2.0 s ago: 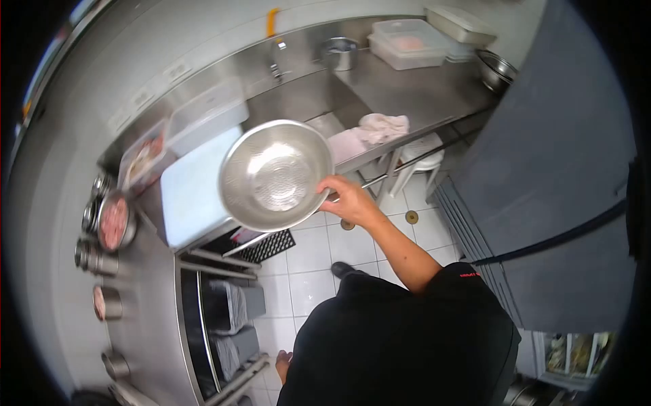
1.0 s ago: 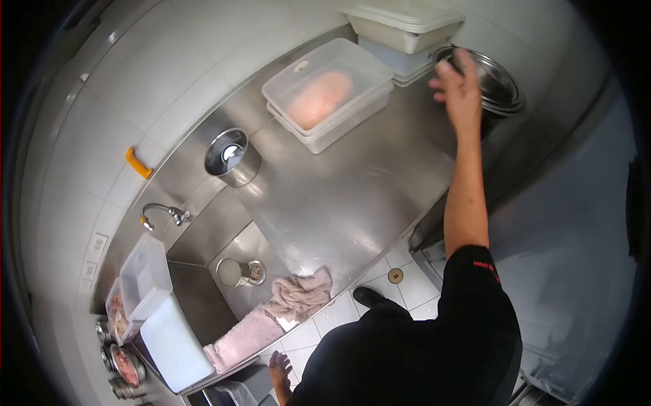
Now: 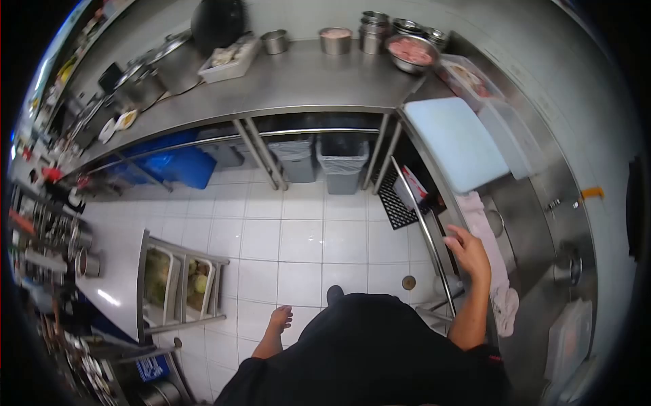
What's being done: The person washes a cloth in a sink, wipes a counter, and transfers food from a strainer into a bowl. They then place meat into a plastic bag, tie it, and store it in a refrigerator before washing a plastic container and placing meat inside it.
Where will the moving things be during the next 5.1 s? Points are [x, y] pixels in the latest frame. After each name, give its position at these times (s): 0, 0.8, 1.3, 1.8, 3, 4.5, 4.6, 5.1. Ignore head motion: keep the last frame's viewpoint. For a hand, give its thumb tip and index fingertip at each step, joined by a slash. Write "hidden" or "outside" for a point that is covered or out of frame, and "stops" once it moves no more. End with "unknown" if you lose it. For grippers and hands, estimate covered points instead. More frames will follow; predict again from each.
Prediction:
empty translucent plastic container: [572, 340] [572, 340] [576, 341] [571, 307] [525, 224] [524, 241] [515, 243] [515, 228]
left hand: [290, 306]/[290, 306] [356, 280]/[353, 277] [395, 235]/[387, 225] [548, 299]/[564, 297] [516, 192]/[513, 195] [519, 215]/[515, 205] [504, 211]/[497, 197] [523, 198]/[515, 193]
right hand: [448, 241]/[451, 229] [572, 300]/[581, 300] [576, 325]/[575, 327] [552, 330]/[553, 330] [542, 256]/[548, 250] [549, 252]/[552, 250] [543, 263]/[544, 261] [523, 267]/[525, 268]

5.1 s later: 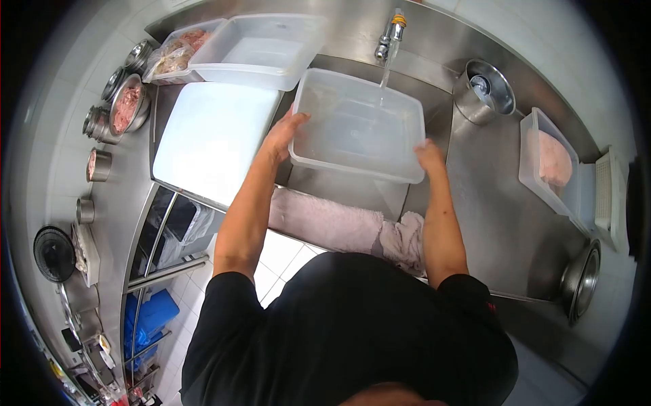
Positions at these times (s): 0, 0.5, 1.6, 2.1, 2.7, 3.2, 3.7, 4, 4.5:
empty translucent plastic container: [358, 127] [367, 131] [344, 132] [329, 132] [401, 193] [494, 192] [611, 168] [593, 181] [559, 158]
plastic container with raw meat: [549, 161] [549, 161] [549, 161] [549, 161] [552, 167] [532, 188] [512, 207] stops
left hand: [309, 115]/[306, 108] [304, 136]/[308, 127] [306, 131]/[299, 96] [295, 179]/[327, 132] [325, 246]/[399, 227] [425, 286]/[512, 256] unknown
right hand: [416, 148]/[421, 143] [436, 126]/[439, 128] [401, 78]/[401, 53] [406, 96]/[408, 84] [539, 174]/[549, 167] [495, 204]/[495, 204] [583, 214]/[582, 205] [572, 220]/[572, 220] [570, 194]/[571, 191]

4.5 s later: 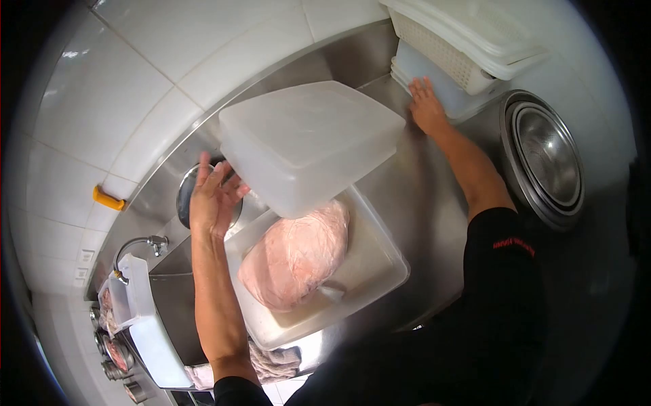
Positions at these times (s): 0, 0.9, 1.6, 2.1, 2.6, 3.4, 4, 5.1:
empty translucent plastic container: [307, 144] [330, 136] [325, 134] [332, 132] [421, 108] [406, 77] [406, 77] hidden
stack of translucent plastic containers: [435, 89] [437, 79] [437, 80] [444, 64] [453, 51] [427, 70] [442, 84] [442, 84]
stack of white plastic baskets: [462, 43] [462, 43] [462, 43] [467, 25] [486, 19] [486, 57] [463, 33] hidden
left hand: [222, 166]/[217, 150] [267, 152]/[251, 139] [256, 139]/[245, 131] [266, 134]/[254, 127] [406, 111]/[381, 105] [344, 54]/[337, 52] [212, 351]/[197, 335] [263, 405]/[265, 391]
right hand: [414, 110]/[415, 103] [427, 99]/[427, 96] [414, 91]/[414, 87] [429, 79]/[430, 76] [445, 67]/[438, 63] [425, 102]/[424, 94] [492, 38]/[493, 36] outside

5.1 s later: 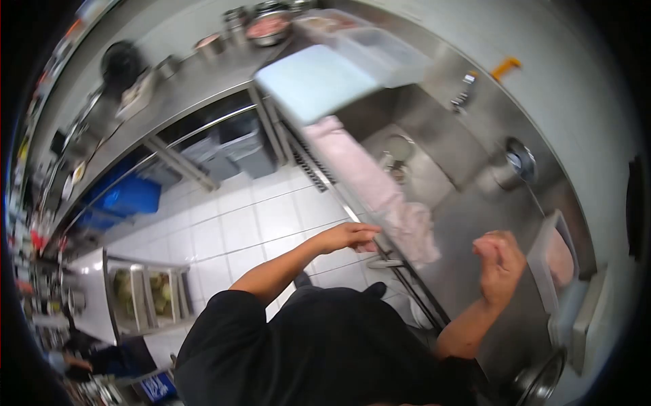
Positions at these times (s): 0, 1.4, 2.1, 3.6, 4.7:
left hand: [372, 234]/[380, 232] [166, 261]/[170, 265] [122, 244]/[127, 247] [65, 237]/[68, 239] [48, 254]/[50, 256]
right hand: [481, 240]/[482, 244] [68, 114]/[78, 126] [50, 159]/[58, 164] [65, 217]/[68, 214] [57, 225]/[58, 221]

